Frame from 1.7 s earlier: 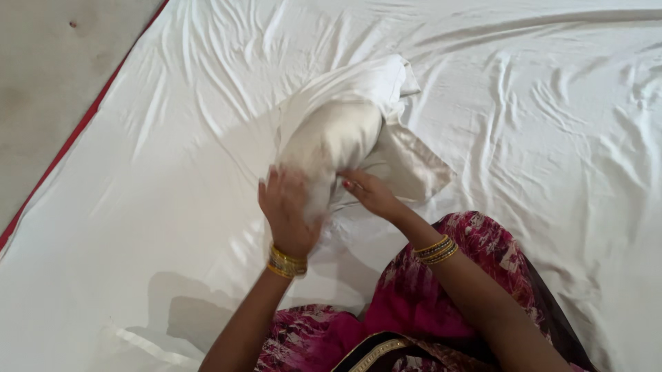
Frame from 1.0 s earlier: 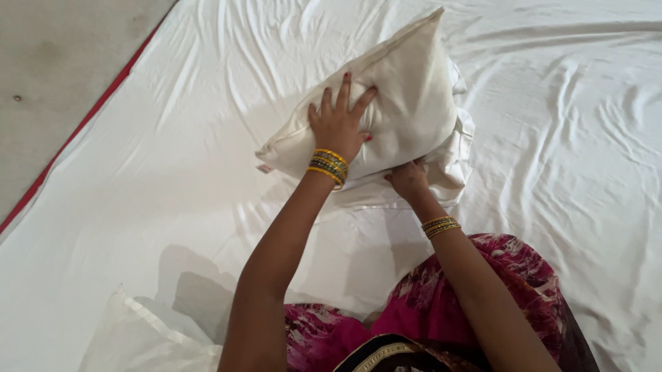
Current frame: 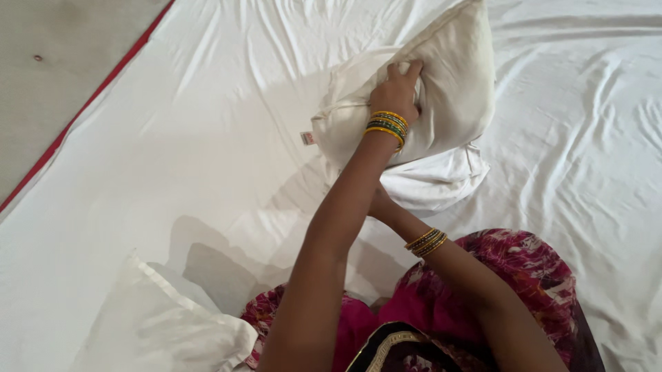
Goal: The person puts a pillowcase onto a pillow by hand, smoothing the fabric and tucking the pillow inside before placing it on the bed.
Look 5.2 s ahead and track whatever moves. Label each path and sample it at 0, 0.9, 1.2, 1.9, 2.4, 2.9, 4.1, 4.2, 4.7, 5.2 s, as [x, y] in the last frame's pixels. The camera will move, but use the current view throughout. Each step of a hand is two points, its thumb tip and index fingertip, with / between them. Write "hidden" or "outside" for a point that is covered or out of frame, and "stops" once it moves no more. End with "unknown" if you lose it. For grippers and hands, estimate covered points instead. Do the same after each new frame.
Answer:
cream pillow: [419, 93] [397, 136] [405, 137] [390, 121] [386, 103] [377, 107] [444, 140] [427, 140] [460, 122] [404, 121]
white pillowcase: [429, 174] [421, 129] [421, 118] [427, 106] [424, 152] [413, 163] [398, 100] [396, 92] [394, 105] [375, 180]
left hand: [413, 113]/[418, 64] [452, 114]/[459, 89] [422, 138]/[436, 110] [417, 82]/[426, 61] [377, 165]/[384, 161] [373, 175]/[375, 163] [356, 186]/[352, 183] [353, 189]/[349, 179] [374, 160]/[372, 152] [329, 154]/[331, 145]
right hand: [336, 204]/[342, 184] [455, 146]/[454, 139] [440, 160]/[438, 152] [425, 132]/[404, 116] [445, 111]/[429, 87] [452, 115]/[440, 84] [357, 177]/[345, 166] [353, 177]/[353, 173] [371, 175]/[374, 151] [435, 175]/[448, 176]

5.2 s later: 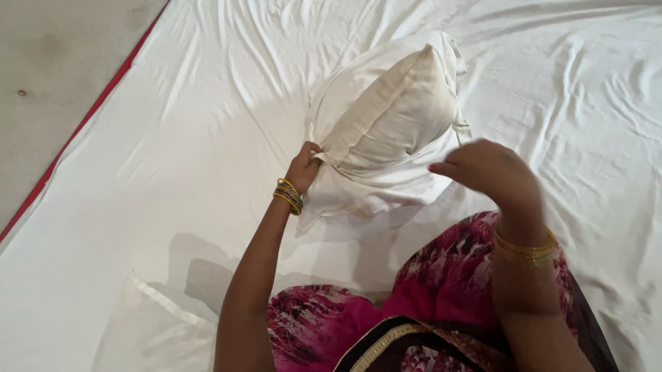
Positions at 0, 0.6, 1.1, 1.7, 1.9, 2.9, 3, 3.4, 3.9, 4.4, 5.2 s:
cream pillow: [393, 119] [393, 138] [385, 146] [376, 171] [387, 153] [322, 173] [317, 175] [310, 171] [313, 166] [331, 173] [369, 177]
white pillowcase: [372, 181] [388, 133] [386, 135] [389, 142] [399, 140] [362, 158] [355, 159] [343, 162] [343, 164] [343, 168] [361, 164]
left hand: [323, 161]/[324, 151] [403, 110]/[406, 63] [373, 143]/[378, 114] [410, 179]/[402, 169] [392, 152]/[409, 174] [283, 221]/[286, 220] [293, 222]/[304, 218] [272, 224]/[280, 219] [271, 215]/[269, 214] [270, 213]/[280, 202] [284, 217]/[297, 206]
right hand: [427, 170]/[441, 169] [399, 182]/[404, 172] [406, 165]/[410, 161] [415, 170]/[420, 169] [431, 157]/[434, 148] [344, 206]/[337, 203] [336, 205]/[330, 200] [307, 199]/[295, 193] [332, 187]/[304, 176] [301, 208]/[289, 198] [306, 157]/[293, 163]

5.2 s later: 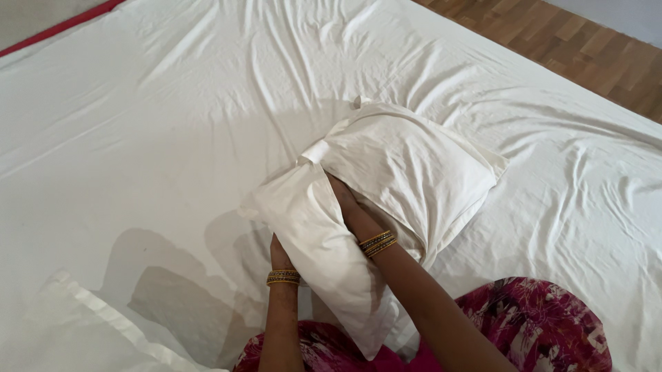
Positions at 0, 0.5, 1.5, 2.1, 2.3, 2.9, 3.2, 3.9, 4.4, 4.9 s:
cream pillow: [383, 212] [382, 214] [398, 184] [374, 203] [369, 202] [374, 201] [353, 202] [366, 210] [343, 205] [386, 214]
white pillowcase: [378, 196] [377, 195] [379, 191] [376, 194] [373, 191] [380, 190] [371, 190] [382, 190] [394, 220] [397, 218]
left hand: [277, 225]/[290, 217] [284, 227]/[294, 218] [288, 218]/[290, 214] [259, 217]/[262, 210] [248, 220]/[255, 214] [260, 212]/[257, 206] [291, 213]/[240, 210] [319, 204]/[322, 205] [320, 216]/[309, 208] [346, 231]/[346, 226]
right hand: [322, 170]/[304, 171] [326, 173]/[309, 175] [362, 151]/[358, 146] [320, 210]/[321, 200] [312, 211]/[315, 202] [306, 179]/[304, 171] [337, 148]/[337, 134] [404, 170]/[414, 175] [367, 235]/[374, 202] [360, 242]/[360, 212]

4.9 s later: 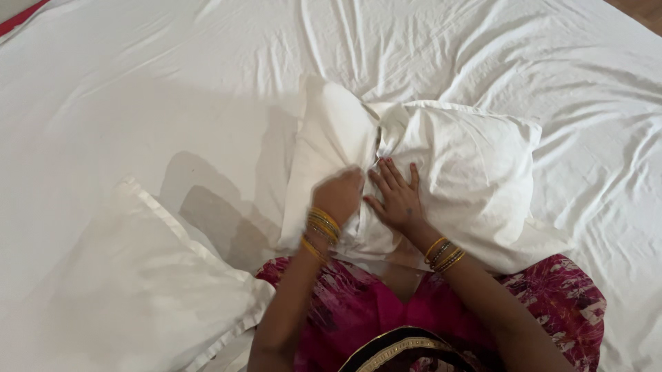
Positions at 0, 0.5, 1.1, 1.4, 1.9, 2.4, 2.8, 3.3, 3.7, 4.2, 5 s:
cream pillow: [398, 176] [400, 177] [371, 158] [387, 186] [394, 174] [392, 178] [391, 178] [384, 178] stops
white pillowcase: [409, 181] [404, 179] [390, 183] [391, 186] [394, 174] [392, 178] [391, 178] [384, 178] stops
left hand: [356, 187]/[357, 183] [359, 174]/[358, 170] [347, 180]/[352, 177] [348, 172]/[352, 167] [336, 166]/[342, 162] [332, 188]/[328, 199] [381, 183]/[365, 153] [346, 171]/[329, 149] [330, 171]/[314, 154] [334, 174]/[322, 153] [343, 170]/[324, 146]
right hand: [368, 199]/[373, 170] [366, 195]/[367, 178] [379, 143]/[378, 148] [312, 131]/[314, 138] [324, 146]/[315, 141] [348, 153]/[342, 140] [367, 157]/[372, 134] [477, 161]/[494, 148] [477, 145]/[496, 130] [411, 139]/[422, 118] [438, 134]/[455, 116]

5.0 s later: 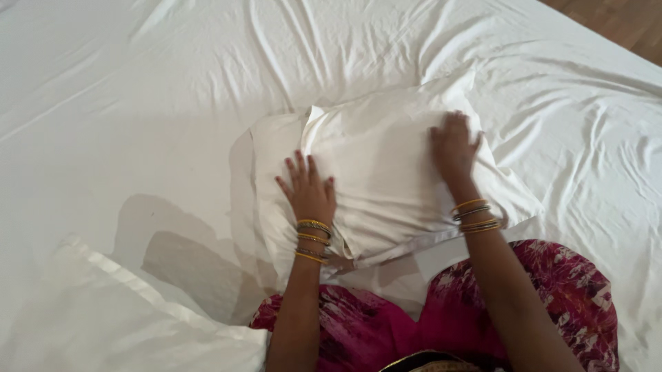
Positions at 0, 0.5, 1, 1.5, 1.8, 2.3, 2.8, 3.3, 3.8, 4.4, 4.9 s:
left hand: [337, 179]/[313, 155] [364, 189]/[344, 162] [388, 203]/[362, 170] [387, 204]/[376, 173] [380, 197]/[372, 169] [380, 195]/[366, 167] [380, 195]/[363, 166] [380, 195]/[364, 167] [378, 196]/[361, 167] [381, 192]/[363, 160] [356, 188]/[344, 160]
right hand: [428, 132]/[442, 113] [384, 129]/[384, 115] [403, 183]/[409, 157] [443, 172]/[450, 146] [435, 165]/[442, 142] [397, 162]/[403, 136] [440, 150]/[450, 129] [387, 146]/[386, 124] [466, 147]/[482, 129] [438, 166]/[443, 139] [370, 168]/[369, 141]

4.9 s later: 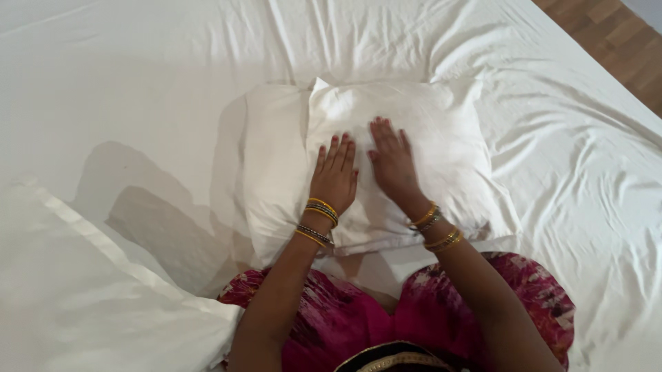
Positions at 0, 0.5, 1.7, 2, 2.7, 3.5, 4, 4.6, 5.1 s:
cream pillow: [370, 165] [376, 165] [390, 165] [391, 160] [390, 167] [512, 211] [453, 192] [434, 180] [433, 181]
white pillowcase: [370, 165] [376, 165] [390, 165] [391, 160] [390, 167] [512, 211] [453, 192] [434, 180] [433, 181]
left hand: [357, 170]/[349, 140] [357, 171]/[349, 141] [370, 171]/[351, 138] [381, 189]/[382, 156] [379, 196]/[380, 174] [429, 207]/[461, 184] [431, 170]/[429, 147] [420, 207]/[416, 177] [408, 210]/[396, 178]
right hand: [374, 152]/[378, 125] [425, 138]/[441, 113] [457, 118]/[481, 103] [368, 198]/[370, 166] [413, 242]/[424, 194] [582, 191]/[573, 184] [454, 172]/[455, 149] [423, 199]/[427, 173] [487, 185]/[499, 167]

